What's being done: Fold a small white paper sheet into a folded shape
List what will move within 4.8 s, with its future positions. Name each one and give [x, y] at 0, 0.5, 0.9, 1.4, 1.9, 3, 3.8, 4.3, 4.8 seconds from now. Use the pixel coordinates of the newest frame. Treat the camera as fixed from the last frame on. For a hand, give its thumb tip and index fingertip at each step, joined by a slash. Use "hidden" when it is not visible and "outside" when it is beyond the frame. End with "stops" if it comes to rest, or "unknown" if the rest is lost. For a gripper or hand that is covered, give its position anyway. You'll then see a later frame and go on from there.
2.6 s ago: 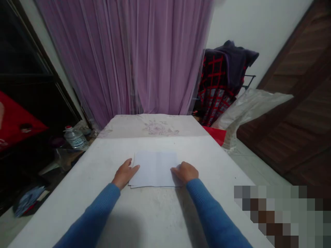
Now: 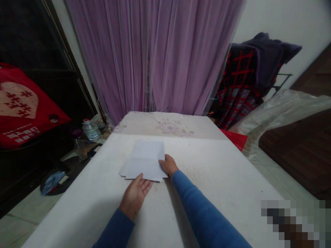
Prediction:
white paper sheet: [146, 160] [148, 160] [153, 161] [153, 159] [168, 158] [194, 187] [191, 180] [191, 194] [191, 196]
left hand: [144, 175]/[144, 172] [150, 183]/[147, 181] [145, 186]/[142, 171] [133, 176]/[142, 165] [124, 173]/[135, 164] [178, 199]/[182, 197] [174, 182]/[171, 173] [175, 198]/[172, 187] [173, 199]/[173, 191]
right hand: [160, 160]/[160, 156] [168, 161]/[167, 163] [171, 159]/[171, 164] [166, 161]/[167, 167] [182, 162]/[181, 168] [222, 203]/[218, 207] [213, 187]/[215, 194] [215, 196]/[218, 205] [216, 198]/[218, 209]

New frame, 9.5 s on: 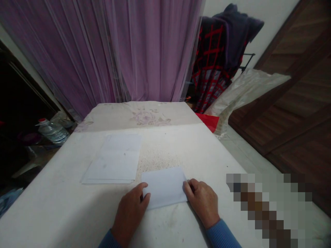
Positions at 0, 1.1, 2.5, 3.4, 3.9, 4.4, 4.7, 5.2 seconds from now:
white paper sheet: [164, 187] [164, 187] [166, 187] [175, 195] [179, 200] [179, 199] [179, 199] [178, 194]
left hand: [146, 194]/[146, 186] [147, 192]/[148, 189] [155, 179]/[158, 173] [169, 176]/[169, 182] [172, 181]/[172, 189] [173, 182]/[172, 190] [173, 183]/[172, 190] [161, 183]/[159, 189]
right hand: [188, 182]/[190, 189] [187, 181]/[190, 189] [178, 172]/[177, 170] [190, 172]/[193, 180] [194, 175]/[191, 176] [195, 175]/[193, 178] [194, 174]/[193, 179] [201, 171]/[198, 176]

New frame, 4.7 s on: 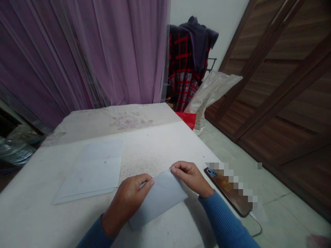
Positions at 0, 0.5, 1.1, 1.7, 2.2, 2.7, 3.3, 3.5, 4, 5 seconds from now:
left hand: [153, 182]/[154, 189] [142, 185]/[142, 191] [137, 184]/[136, 188] [135, 191]/[136, 188] [134, 182]/[136, 184] [136, 184]/[143, 179] [147, 182]/[163, 178] [148, 183]/[164, 178] [149, 186]/[164, 177] [145, 189]/[164, 178]
right hand: [171, 169]/[172, 174] [177, 166]/[177, 171] [182, 167]/[181, 171] [183, 168]/[182, 172] [172, 170]/[172, 173] [172, 170]/[172, 173] [172, 170]/[172, 173] [173, 170]/[172, 173] [167, 186]/[165, 186] [166, 169]/[163, 169]

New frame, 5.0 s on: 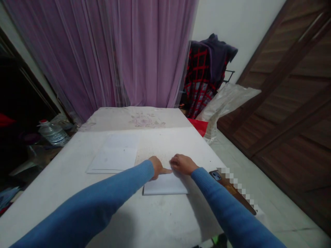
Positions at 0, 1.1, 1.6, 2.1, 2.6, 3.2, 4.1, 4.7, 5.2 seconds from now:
right hand: [174, 164]/[171, 165] [147, 206]/[145, 191] [145, 206]/[147, 194] [150, 203]/[150, 192] [149, 205]/[148, 192] [147, 212]/[147, 195] [151, 223]/[154, 195] [186, 218]/[185, 194] [180, 177]/[177, 168]

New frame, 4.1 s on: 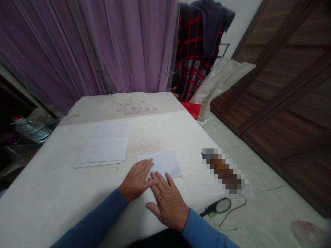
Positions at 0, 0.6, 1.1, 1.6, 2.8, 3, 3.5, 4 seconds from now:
white paper sheet: [159, 165] [157, 167] [157, 167] [157, 166] [150, 133] [150, 133] [146, 141] [146, 143]
left hand: [155, 179]/[154, 165] [145, 180]/[149, 164] [139, 163]/[139, 157] [139, 159]/[142, 152] [141, 141]/[143, 143] [141, 140]/[143, 141] [139, 156]/[143, 155] [138, 155]/[143, 154]
right hand: [146, 207]/[147, 181] [179, 196]/[178, 176] [172, 161]/[169, 153] [171, 152]/[169, 149] [157, 142]/[157, 143] [158, 142]/[157, 142] [153, 155]/[147, 151] [146, 161]/[142, 152]

